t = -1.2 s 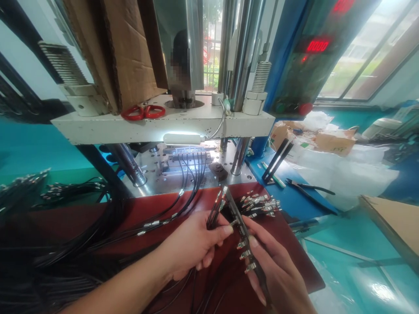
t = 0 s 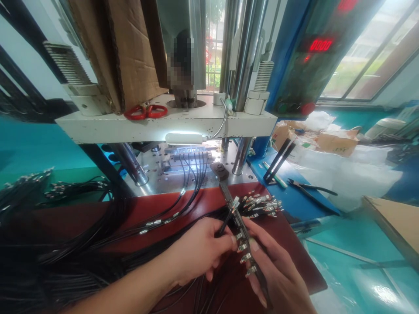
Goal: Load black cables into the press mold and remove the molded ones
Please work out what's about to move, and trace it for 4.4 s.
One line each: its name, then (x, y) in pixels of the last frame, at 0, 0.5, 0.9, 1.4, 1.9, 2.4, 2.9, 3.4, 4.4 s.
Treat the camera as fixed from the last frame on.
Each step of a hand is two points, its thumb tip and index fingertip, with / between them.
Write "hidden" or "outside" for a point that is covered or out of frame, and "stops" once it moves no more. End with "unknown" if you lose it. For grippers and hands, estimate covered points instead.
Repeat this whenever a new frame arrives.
bunch of black cables with metal plugs: (200, 279) (201, 259) (189, 272) (196, 273) (197, 272) (197, 272) (190, 257) (189, 262) (188, 266)
left hand: (240, 240)/(237, 249) (230, 216)/(228, 220) (228, 218)/(229, 220) (233, 222)/(229, 223) (234, 223)/(226, 235) (234, 223)/(226, 236) (222, 202)/(219, 210) (219, 215)/(214, 227) (220, 222)/(211, 227)

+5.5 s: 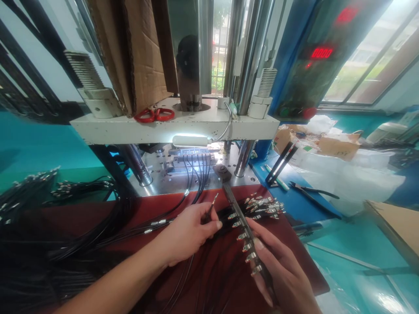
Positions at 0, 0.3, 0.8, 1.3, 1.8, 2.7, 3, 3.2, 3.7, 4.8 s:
dark metal cable holder bar: (249, 237) (248, 237) (249, 238) (248, 238) (248, 238) (247, 237) (246, 236) (246, 236) (242, 237) (229, 210)
bunch of black cables with metal plugs: (194, 264) (200, 259) (202, 258) (197, 251) (199, 255) (196, 254) (196, 254) (196, 254) (192, 260) (200, 231)
left hand: (222, 222)/(217, 227) (233, 219)/(228, 226) (238, 217)/(231, 225) (214, 209)/(213, 207) (221, 220)/(217, 219) (228, 208)/(220, 216) (229, 210)/(223, 219) (229, 211)/(222, 221) (229, 213)/(222, 222) (203, 197)/(193, 193)
right hand: (258, 237)/(248, 221) (256, 237)/(247, 221) (254, 239)/(245, 223) (255, 237)/(246, 222) (254, 237)/(244, 222) (255, 238)/(245, 222) (255, 238)/(244, 222) (254, 240)/(244, 223) (250, 241)/(241, 225) (229, 199)/(226, 202)

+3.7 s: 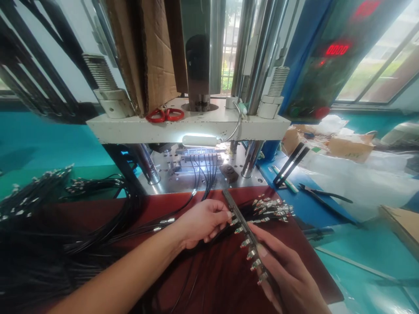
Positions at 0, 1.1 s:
dark metal cable holder bar: (251, 239) (236, 211)
bunch of black cables with metal plugs: (200, 260) (207, 231)
left hand: (237, 214)/(229, 223) (210, 197)/(200, 193)
right hand: (259, 244)/(249, 227) (236, 200)/(233, 203)

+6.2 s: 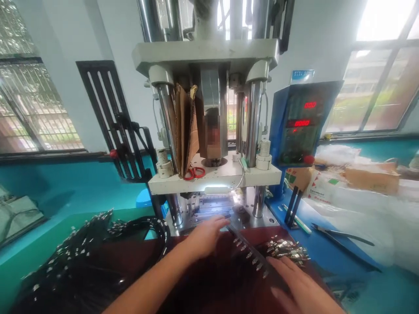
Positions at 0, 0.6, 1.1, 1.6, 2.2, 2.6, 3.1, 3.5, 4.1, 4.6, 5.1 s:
dark metal cable holder bar: (252, 250) (220, 206) (218, 202) (217, 205) hidden hidden hidden hidden hidden hidden hidden
bunch of black cables with metal plugs: (223, 279) (223, 246) (216, 231) (213, 234) (216, 234) stops
left hand: (218, 238)/(231, 233) (202, 208)/(205, 208) unknown
right hand: (275, 285)/(263, 261) (246, 207)/(242, 205) (231, 188)/(232, 185) (229, 189)/(230, 186) (230, 188)/(231, 185) (230, 188)/(231, 186) (228, 200)/(230, 199) (226, 199)/(229, 198) (226, 200)/(228, 196) (221, 199)/(222, 196) (217, 200)/(219, 197)

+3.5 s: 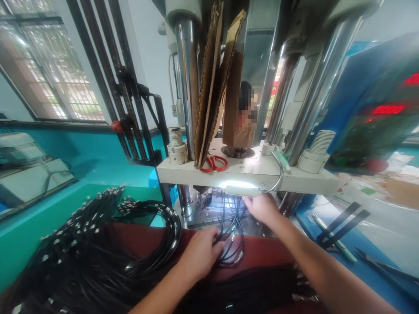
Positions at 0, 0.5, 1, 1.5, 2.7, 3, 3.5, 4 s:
left hand: (221, 243)/(218, 245) (219, 240)/(218, 245) (219, 241)/(218, 246) (220, 240)/(218, 245) (220, 234)/(219, 235) (219, 234)/(218, 235) (215, 233)/(218, 232) (211, 198)/(221, 190)
right hand: (245, 197)/(248, 195) (244, 197)/(246, 192) (239, 195)/(239, 191) (235, 196)/(236, 192) unknown

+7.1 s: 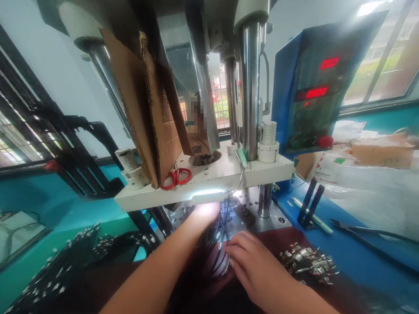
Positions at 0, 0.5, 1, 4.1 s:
left hand: (224, 203)/(221, 197) (231, 197)/(227, 191) (214, 206)/(211, 199) unknown
right hand: (236, 260)/(229, 266) (236, 259)/(226, 261) (229, 213)/(226, 206) unknown

